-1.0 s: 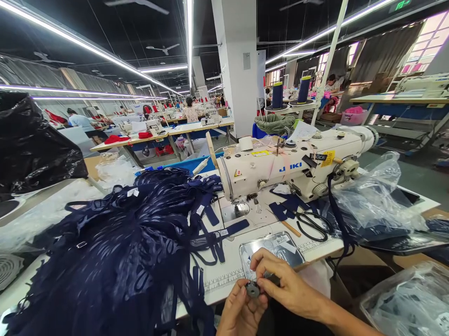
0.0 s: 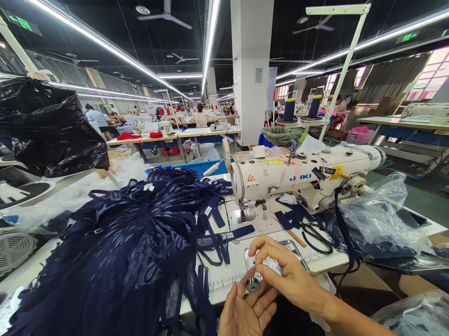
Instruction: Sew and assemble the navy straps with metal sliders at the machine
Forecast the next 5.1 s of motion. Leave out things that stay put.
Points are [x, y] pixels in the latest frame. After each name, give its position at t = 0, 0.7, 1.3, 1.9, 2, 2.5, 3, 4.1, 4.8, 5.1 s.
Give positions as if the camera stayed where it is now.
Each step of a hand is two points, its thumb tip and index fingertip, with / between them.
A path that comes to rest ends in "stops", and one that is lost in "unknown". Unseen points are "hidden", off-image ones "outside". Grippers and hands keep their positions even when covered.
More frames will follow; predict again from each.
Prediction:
small metal bobbin case with bobbin: [253, 286] [246, 285] [243, 285] [243, 285] [243, 286] [244, 288] [240, 285] [234, 287] [235, 284] [234, 284]
left hand: [237, 281]/[253, 271] [248, 293]/[244, 281] [243, 290]/[241, 280] [239, 293]/[244, 280] [239, 294]/[244, 281] [237, 295]/[247, 282] [237, 292]/[239, 282] [227, 285]/[233, 276] [228, 286]/[233, 275] [231, 289]/[232, 275]
right hand: [259, 266]/[262, 276] [257, 275]/[252, 272] [247, 288]/[245, 284] [249, 286]/[247, 284] [249, 287]/[247, 284] [249, 288]/[248, 282] [246, 284]/[239, 273] [241, 271]/[242, 288] [242, 263]/[244, 278] [245, 267]/[241, 258]

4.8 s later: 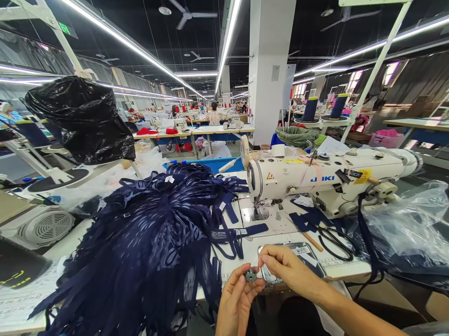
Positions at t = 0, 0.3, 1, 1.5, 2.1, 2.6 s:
small metal bobbin case with bobbin: [250, 275] [250, 275] [250, 281] [252, 281] [254, 284] [244, 280]
left hand: [244, 276]/[249, 267] [248, 280]/[247, 266] [248, 286]/[250, 277] [245, 288]/[252, 277] [251, 291]/[256, 280] [244, 280]/[243, 270]
right hand: [260, 256]/[261, 271] [262, 261]/[257, 252] [255, 281]/[254, 281] [258, 281]/[259, 280] [260, 280]/[260, 280] [256, 276]/[257, 288]

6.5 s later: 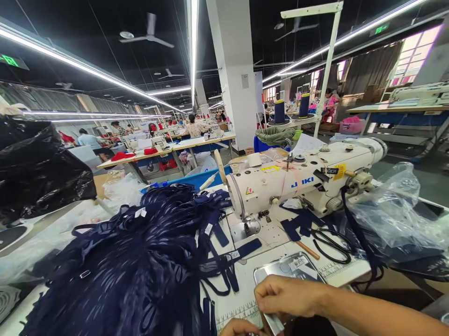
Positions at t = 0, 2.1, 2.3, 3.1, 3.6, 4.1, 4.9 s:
navy strap with white label: [235, 255] [235, 255] [235, 255] [235, 255] [220, 257] [192, 271] [196, 268]
right hand: [259, 309]/[268, 313] [280, 216]/[281, 224] [279, 215]/[281, 224] [266, 232]/[261, 236] [256, 261]/[247, 255] [200, 262]/[197, 270] [205, 269]/[204, 270]

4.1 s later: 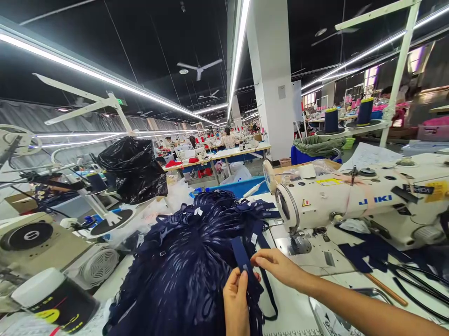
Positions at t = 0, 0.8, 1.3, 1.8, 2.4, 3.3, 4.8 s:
navy strap with white label: [246, 268] [251, 266] [285, 257] [295, 269] [292, 268] [273, 313] outside
left hand: [247, 270]/[250, 271] [254, 273]/[256, 276] [285, 268]/[287, 265] [293, 270]/[296, 263] [289, 270]/[292, 261] [275, 335]/outside outside
right hand: [255, 261]/[251, 268] [260, 269]/[259, 269] [329, 251]/[327, 255] [325, 251]/[325, 253] [313, 260]/[318, 265] outside outside

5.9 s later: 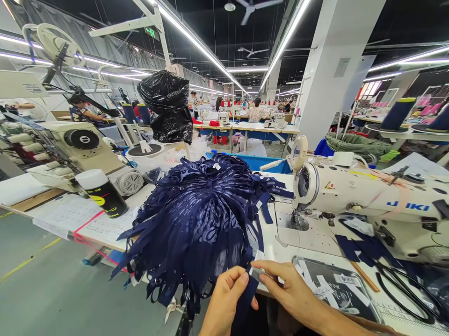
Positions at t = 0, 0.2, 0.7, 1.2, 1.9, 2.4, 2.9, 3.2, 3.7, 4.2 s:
navy strap with white label: [253, 277] [251, 278] [251, 280] [252, 287] [256, 259] [258, 254] [267, 250] [268, 250] [272, 256] [276, 260]
left hand: [250, 271]/[250, 289] [249, 272]/[249, 289] [250, 273]/[250, 290] [254, 278]/[255, 293] [256, 267]/[257, 266] [255, 266]/[252, 261] [252, 255]/[262, 247] [256, 256]/[264, 254] [262, 268]/[270, 271] [270, 276]/[277, 277]
right hand: [260, 275]/[249, 268] [259, 276]/[247, 268] [261, 279]/[249, 284] [265, 286]/[248, 286] [317, 241]/[314, 235] [265, 267]/[270, 275] [275, 262]/[285, 269] [276, 263]/[283, 270] [280, 267]/[287, 271] [287, 271]/[293, 276]

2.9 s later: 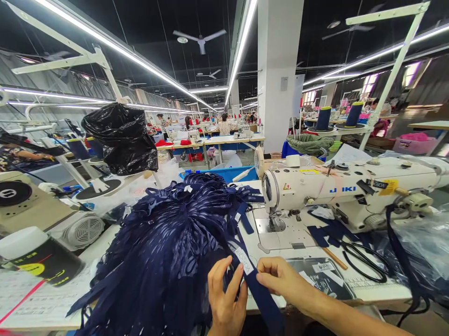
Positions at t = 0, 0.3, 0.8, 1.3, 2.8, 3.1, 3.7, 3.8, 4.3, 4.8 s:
navy strap with white label: [248, 268] [248, 268] [254, 272] [259, 275] [257, 249] [258, 247] [259, 245] [259, 247] [258, 242] [262, 247]
left hand: [236, 278]/[242, 267] [239, 279]/[245, 273] [245, 291]/[254, 291] [253, 297]/[262, 294] [251, 258]/[255, 261] [251, 255]/[256, 258] [253, 252]/[257, 256] [252, 252]/[257, 257] [254, 251]/[257, 257] [256, 250]/[259, 258]
right hand: [256, 279]/[267, 284] [257, 279]/[266, 284] [263, 282]/[270, 285] [271, 284]/[277, 288] [256, 257]/[254, 258] [258, 254]/[250, 250] [262, 252]/[257, 252] [268, 252]/[262, 255] [269, 244]/[263, 252] [269, 251]/[271, 257]

